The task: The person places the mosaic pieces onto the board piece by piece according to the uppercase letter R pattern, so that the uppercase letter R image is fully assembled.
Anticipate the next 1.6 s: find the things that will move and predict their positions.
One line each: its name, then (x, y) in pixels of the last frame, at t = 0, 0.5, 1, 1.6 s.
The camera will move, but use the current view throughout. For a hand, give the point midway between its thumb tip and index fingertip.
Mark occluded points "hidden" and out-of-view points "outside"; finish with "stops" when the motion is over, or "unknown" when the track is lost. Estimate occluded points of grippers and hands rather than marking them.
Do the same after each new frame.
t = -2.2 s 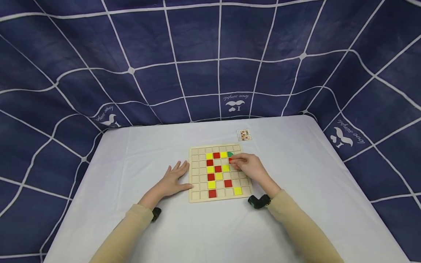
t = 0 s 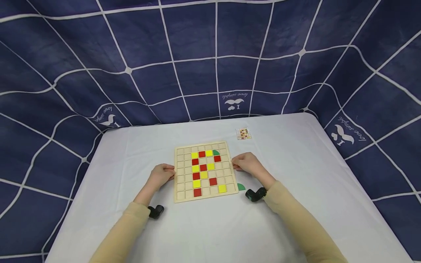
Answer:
green quarter-circle mosaic piece: (241, 187) (241, 187) (241, 186) (232, 167)
left hand: (170, 172) (175, 174) (176, 178) (176, 178)
right hand: (231, 162) (238, 182) (239, 190) (234, 170)

